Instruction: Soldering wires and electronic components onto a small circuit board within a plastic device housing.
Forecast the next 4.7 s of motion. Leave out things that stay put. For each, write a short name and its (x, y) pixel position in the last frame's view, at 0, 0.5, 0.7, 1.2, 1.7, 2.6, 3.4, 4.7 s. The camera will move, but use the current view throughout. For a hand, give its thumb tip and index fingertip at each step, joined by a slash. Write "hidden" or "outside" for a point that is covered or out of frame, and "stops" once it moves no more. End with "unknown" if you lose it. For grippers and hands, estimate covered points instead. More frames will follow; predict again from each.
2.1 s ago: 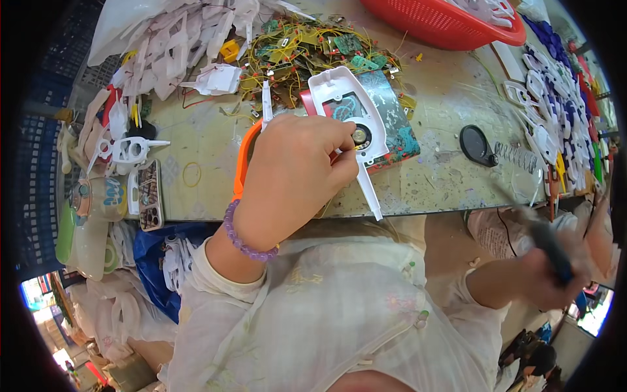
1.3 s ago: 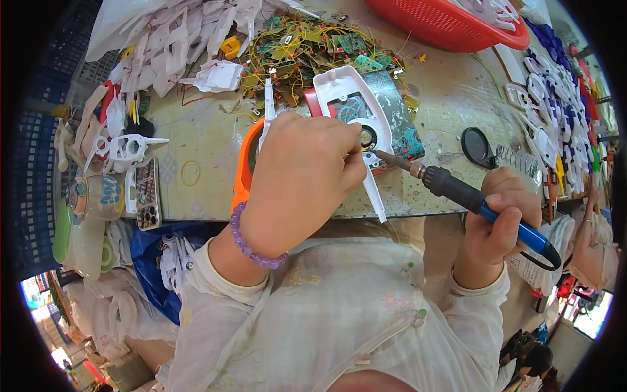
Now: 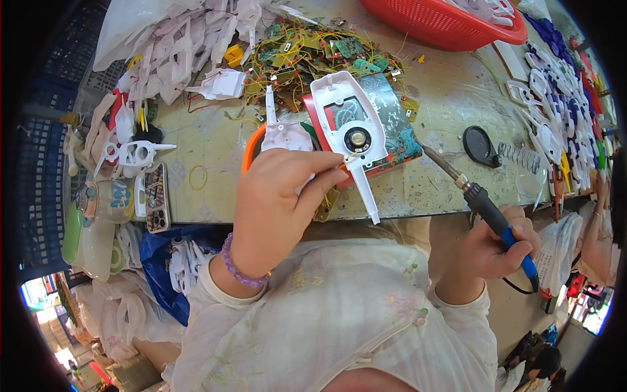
blue and black soldering iron: (484, 206) (475, 199) (462, 198) (447, 196) (448, 184) (571, 231) (531, 160) (531, 160)
white front housing with speaker: (351, 123) (351, 122) (350, 123) (350, 123) (350, 123) (349, 123) (344, 118) (291, 143)
white back housing with antenna: (284, 140) (284, 140) (284, 140) (284, 140) (284, 140) (284, 140) (284, 140) (286, 192)
left hand: (333, 179)/(335, 170) (349, 159)/(345, 157) (343, 159)/(339, 159) (344, 163)/(340, 160) (346, 165)/(343, 163) (342, 161)/(339, 158) (346, 156)/(341, 153) (260, 138)/(260, 125)
right hand: (526, 252)/(514, 230) (523, 245)/(513, 220) (510, 246)/(498, 218) (495, 234)/(485, 210) (493, 208)/(488, 197) (580, 261)/(580, 260) (365, 216)/(366, 201) (320, 221)/(301, 207)

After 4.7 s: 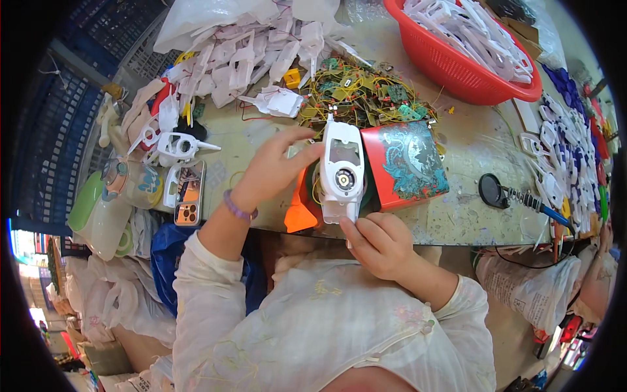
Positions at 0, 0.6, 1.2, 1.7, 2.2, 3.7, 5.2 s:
white front housing with speaker: (344, 167) (283, 190) (265, 228) (385, 214) (371, 190) (349, 216) hidden
white back housing with antenna: (334, 208) (278, 210) (258, 251) (327, 226) (326, 167) (318, 164) hidden
left hand: (318, 157)/(316, 146) (278, 213)/(267, 150) (262, 234)/(260, 188) (353, 138)/(380, 152) (356, 210)/(365, 137) (303, 171)/(364, 173) (234, 166)/(229, 166)
right hand: (356, 239)/(346, 222) (357, 252)/(354, 255) (330, 259)/(323, 248) (384, 234)/(392, 169) (359, 223)/(393, 156) (410, 193)/(412, 154) (451, 220)/(450, 213)

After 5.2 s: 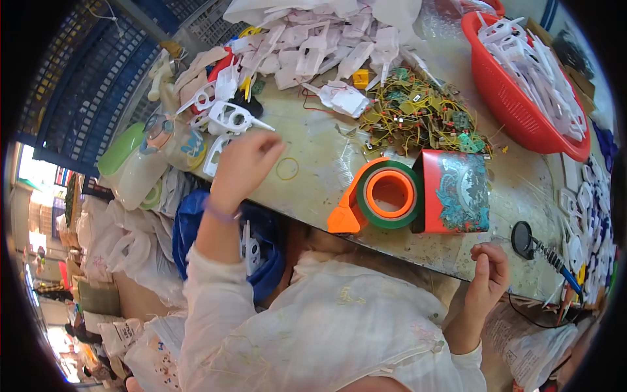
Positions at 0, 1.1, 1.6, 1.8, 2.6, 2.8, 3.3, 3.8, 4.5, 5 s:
white back housing with red wires: (342, 99) (392, 171) (392, 196) stops
green circuit board with yellow wires: hidden hidden (501, 157) (495, 122) (506, 104) (502, 113) (509, 116) (522, 118) (489, 166) (482, 174)
left hand: (284, 153)/(278, 151) (401, 201)/(405, 191) (424, 178)/(435, 148) (437, 162)/(445, 143) (474, 151)/(483, 127) (477, 145)/(489, 115) (467, 144)/(481, 110) (458, 138)/(476, 104) (468, 168)/(491, 155) (469, 160)/(483, 152)
right hand: (480, 257)/(481, 250) (484, 143)/(489, 147) (506, 129)/(505, 126) (506, 126)/(503, 126) (525, 113)/(516, 108) (516, 121)/(511, 118) (524, 123)/(518, 121) (535, 126)/(529, 122) (501, 180)/(514, 156) (491, 184)/(495, 170)

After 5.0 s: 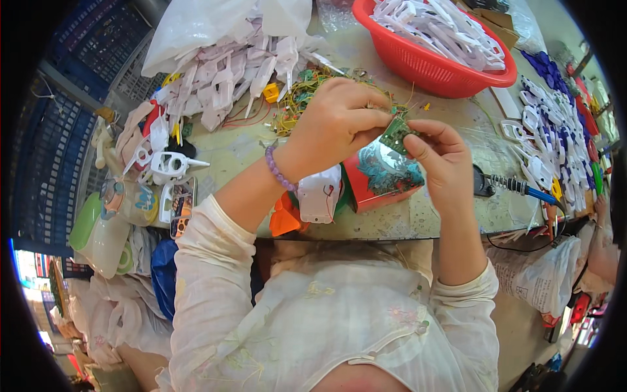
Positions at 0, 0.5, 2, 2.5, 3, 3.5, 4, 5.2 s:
blue and black soldering iron: (522, 187) (522, 187) (529, 195) (451, 246) (424, 232) (423, 233) (428, 232) (383, 134)
white back housing with red wires: (318, 192) (321, 185) (324, 157) stops
green circuit board with yellow wires: (396, 135) (380, 176) (377, 175) (379, 175) (378, 175) (378, 175) (379, 175) (368, 172)
left hand: (379, 128)/(388, 115) (309, 193)/(311, 184) (355, 189)/(356, 187) (353, 190)/(356, 187) (353, 192)/(357, 188) (357, 196)/(359, 188) (356, 191)/(359, 188) (347, 202)/(350, 193)
right hand: (409, 141)/(409, 127) (388, 173)/(388, 159) (553, 194)/(550, 193) (480, 291)/(480, 271) (445, 274)/(449, 253) (440, 272)/(444, 252) (446, 274)/(450, 254) (373, 179)/(380, 155)

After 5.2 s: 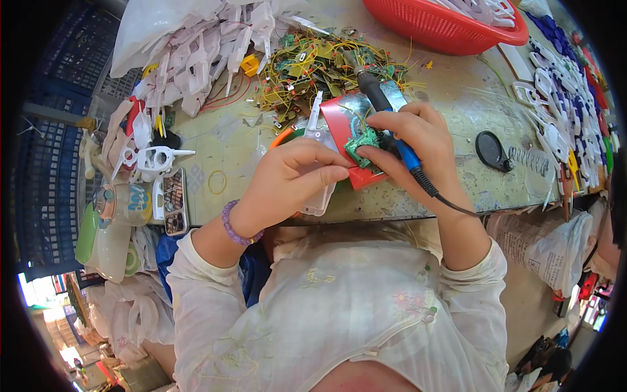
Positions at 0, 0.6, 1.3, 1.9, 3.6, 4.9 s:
blue and black soldering iron: (377, 98) (380, 98) (484, 137) (476, 174) (452, 184) (489, 201)
green circuit board with yellow wires: (363, 145) (366, 143) (368, 149) (372, 147) hidden (379, 147)
left hand: (341, 183)/(343, 172) (345, 169)/(348, 161) stops
right hand: (369, 152)/(376, 124) (371, 151)/(375, 122) (531, 213)/(498, 153) (512, 221)/(490, 194) (505, 224)/(479, 215) (528, 227)/(504, 221)

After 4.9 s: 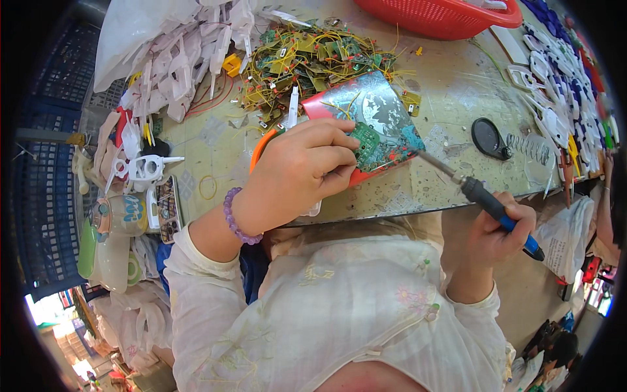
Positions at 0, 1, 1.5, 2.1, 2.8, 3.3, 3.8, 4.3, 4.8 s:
blue and black soldering iron: (485, 200) (561, 167) stops
white back housing with red wires: (312, 208) (312, 208) (312, 208) (301, 174) (307, 178) stops
green circuit board with yellow wires: (364, 144) (368, 145) (335, 151) (293, 181) hidden hidden hidden hidden hidden
white front housing with speaker: hidden hidden hidden hidden hidden outside (356, 138) (348, 143) (394, 88)
left hand: (346, 169)/(346, 161) (340, 168)/(344, 157) (332, 186)/(321, 151) (314, 206)/(297, 155) (270, 160)/(267, 152) (265, 163)/(262, 155) (307, 159)/(305, 148) (322, 141)/(316, 134) (279, 136)/(275, 133)
right hand: (527, 221)/(503, 214) (502, 177)/(502, 174) (347, 162)/(355, 156) (337, 133)/(328, 106) outside outside (357, 73)/(353, 55) (365, 136)/(379, 122) (396, 144)/(390, 109)

